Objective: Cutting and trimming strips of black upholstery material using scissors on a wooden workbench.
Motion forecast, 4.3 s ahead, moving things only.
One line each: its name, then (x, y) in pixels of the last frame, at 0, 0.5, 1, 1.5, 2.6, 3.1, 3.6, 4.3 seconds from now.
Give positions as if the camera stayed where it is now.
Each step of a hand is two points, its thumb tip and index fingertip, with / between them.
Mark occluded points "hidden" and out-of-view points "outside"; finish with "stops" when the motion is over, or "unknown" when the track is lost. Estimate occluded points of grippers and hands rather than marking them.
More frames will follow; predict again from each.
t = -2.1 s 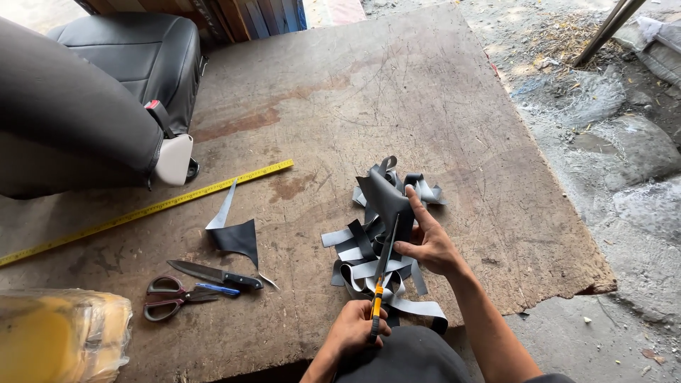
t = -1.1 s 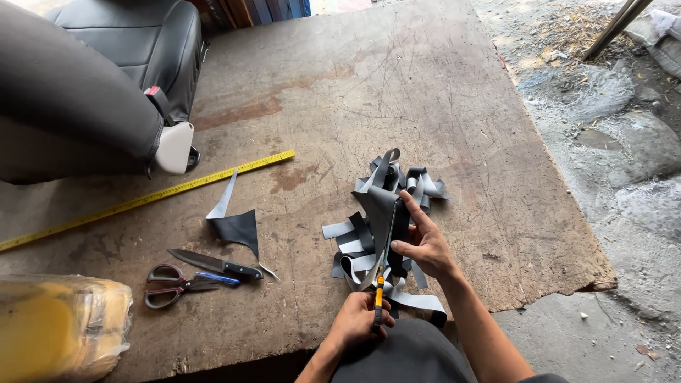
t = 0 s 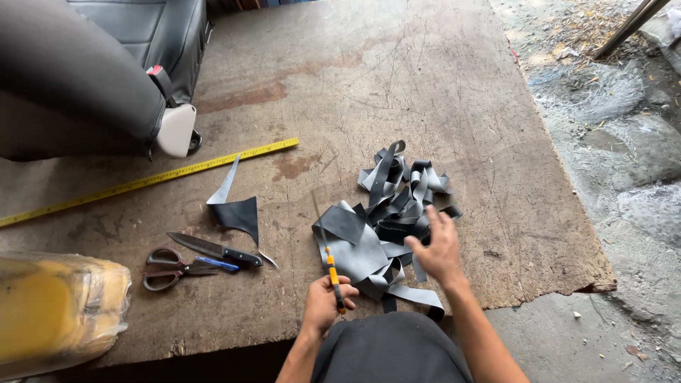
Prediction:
yellow-handled scissors: (329, 255) (319, 266) (321, 262) (364, 272) (368, 267) (367, 268) (370, 269) (367, 263)
large black vinyl piece with grey backing: (349, 240) (342, 235) (346, 238) (356, 183) (370, 199) (372, 202) (372, 212) (371, 205)
left hand: (357, 289)/(351, 282) (343, 294)/(340, 288) (345, 293)/(340, 287) (371, 317)/(371, 301) (373, 311)/(375, 296) (372, 311)/(374, 301) (376, 312)/(377, 303) (379, 301)/(378, 290)
right hand: (404, 238)/(424, 203) (323, 276)/(310, 265) (336, 243)/(345, 237) (382, 192)/(380, 167) (383, 234)/(391, 175) (383, 239)/(385, 184) (387, 234)/(394, 178) (377, 236)/(384, 186)

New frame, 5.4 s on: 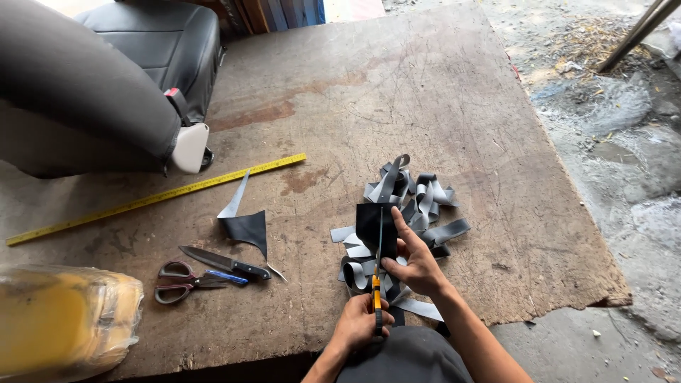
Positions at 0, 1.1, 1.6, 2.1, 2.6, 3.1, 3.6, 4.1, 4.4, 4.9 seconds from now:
yellow-handled scissors: (376, 278) (378, 279) (381, 267) (361, 278) (372, 278) (376, 278) (375, 273) (379, 275) (378, 276) (378, 281)
large black vinyl piece with grey backing: (376, 227) (374, 242) (394, 248) (400, 204) (408, 210) (398, 208) (376, 218) (378, 218) (379, 221) (378, 226)
left hand: (391, 318)/(387, 309) (389, 306)/(388, 300) (381, 309)/(385, 302) (375, 320)/(375, 310) (380, 323)/(384, 313) (381, 322)/(377, 313) (381, 316)/(383, 307) stops
right hand: (382, 262)/(395, 208) (366, 256)/(372, 257) (384, 217)/(389, 215) (432, 186)/(419, 186) (409, 235)/(410, 207) (406, 230)/(416, 194) (382, 257)/(396, 204) (393, 238)/(401, 203) (392, 246)/(403, 201) (392, 251)/(409, 198)

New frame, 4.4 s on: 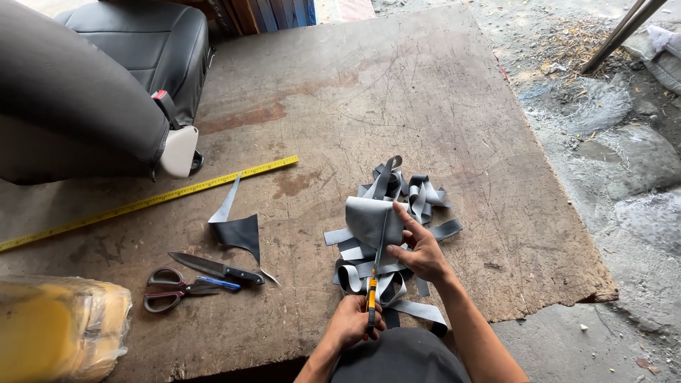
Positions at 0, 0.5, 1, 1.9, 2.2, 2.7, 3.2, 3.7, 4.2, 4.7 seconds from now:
yellow-handled scissors: (373, 279) (373, 283) (375, 282) (382, 283) (377, 283) (374, 292) (371, 285) (377, 295) (380, 283) (382, 284)
large black vinyl piece with grey backing: (373, 223) (373, 229) (370, 228) (394, 231) (371, 246) (396, 214) (413, 223) (418, 220) (386, 230) (387, 230)
right hand: (387, 249)/(396, 203) (387, 253)/(403, 200) (386, 256)/(395, 209) (384, 236)/(403, 204) (373, 253)/(393, 222) (416, 211)/(415, 201) (415, 238)/(406, 229) (426, 231)/(432, 209) (394, 252)/(406, 217) (404, 240)/(409, 203)

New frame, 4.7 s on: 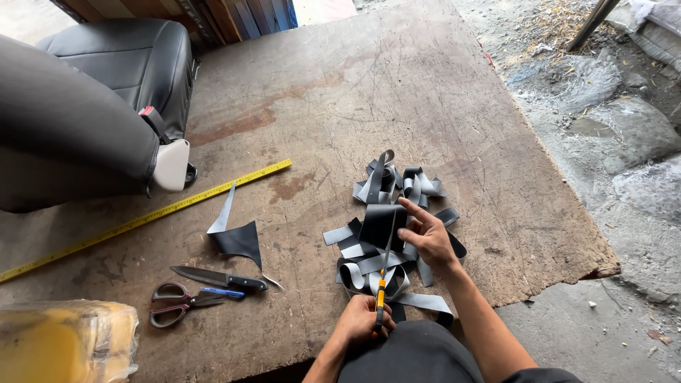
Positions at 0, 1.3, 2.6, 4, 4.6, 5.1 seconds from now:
yellow-handled scissors: (382, 280) (380, 281) (384, 285) (346, 279) (365, 290) (368, 278)
large black vinyl piece with grey backing: (382, 226) (380, 225) (385, 243) (376, 254) (382, 207) (374, 222)
left hand: (388, 320)/(391, 315) (388, 319)/(388, 309) (391, 322)/(391, 315) (365, 314)/(362, 306) (376, 327)/(373, 314) (380, 316)/(378, 308)
right hand: (399, 234)/(402, 197) (388, 256)/(393, 205) (383, 247)/(382, 223) (378, 232)/(387, 214) (386, 210)/(390, 192) (378, 240)/(385, 199)

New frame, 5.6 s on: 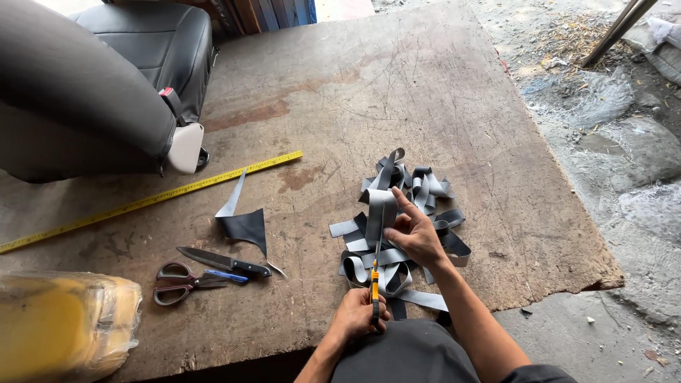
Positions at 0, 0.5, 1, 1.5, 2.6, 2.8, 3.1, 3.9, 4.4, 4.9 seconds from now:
yellow-handled scissors: (376, 271) (372, 273) (374, 270) (377, 273) (372, 274) (374, 275) (374, 269) (265, 218) (346, 238) (366, 269)
large black vinyl piece with grey backing: (381, 216) (376, 220) (381, 220) (387, 221) (373, 235) (373, 236) (376, 242) hidden hidden hidden
pointed black vinyl scrap with grey tail: (244, 224) (244, 224) (244, 224) (244, 224) (244, 224) (244, 224) (244, 224) (237, 223) (300, 235) (360, 261)
left hand: (383, 312)/(385, 305) (386, 306)/(384, 297) (385, 305)/(384, 295) (384, 310)/(386, 297) (385, 306)/(384, 296) (387, 308)/(385, 299) (383, 303)/(385, 298) (266, 244)/(252, 243) (328, 251)/(327, 254) (348, 282)/(346, 275)
right hand: (386, 230)/(395, 189) (379, 245)/(382, 200) (381, 245)/(384, 196) (390, 233)/(397, 187) (378, 253)/(381, 200) (378, 255)/(382, 199) (380, 266)/(382, 208) (430, 273)/(430, 263) (396, 251)/(407, 232) (388, 272)/(383, 251)

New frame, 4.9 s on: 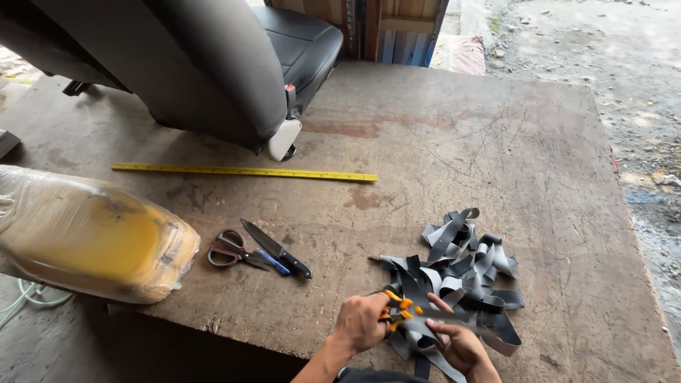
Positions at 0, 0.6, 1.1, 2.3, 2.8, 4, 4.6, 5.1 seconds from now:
yellow-handled scissors: (411, 309) (402, 322) (415, 315) (418, 329) (416, 321) (417, 313) (421, 323) (421, 323)
pointed black vinyl scrap with grey tail: (413, 298) (489, 233) (448, 258) (458, 269) (451, 275) (448, 286) (475, 277) (479, 290)
left hand: (388, 313)/(388, 306) (395, 364)/(393, 352) (408, 354)/(401, 347) (417, 366)/(417, 364) (416, 358)/(417, 352) (418, 351)/(419, 347) (422, 362)/(421, 354) (424, 360)/(420, 351)
right hand: (428, 322)/(428, 299) (488, 263)/(502, 235) (439, 288)/(462, 245) (447, 285)/(459, 248) (437, 300)/(455, 248) (426, 311)/(442, 261) (444, 293)/(466, 258) (439, 306)/(456, 265)

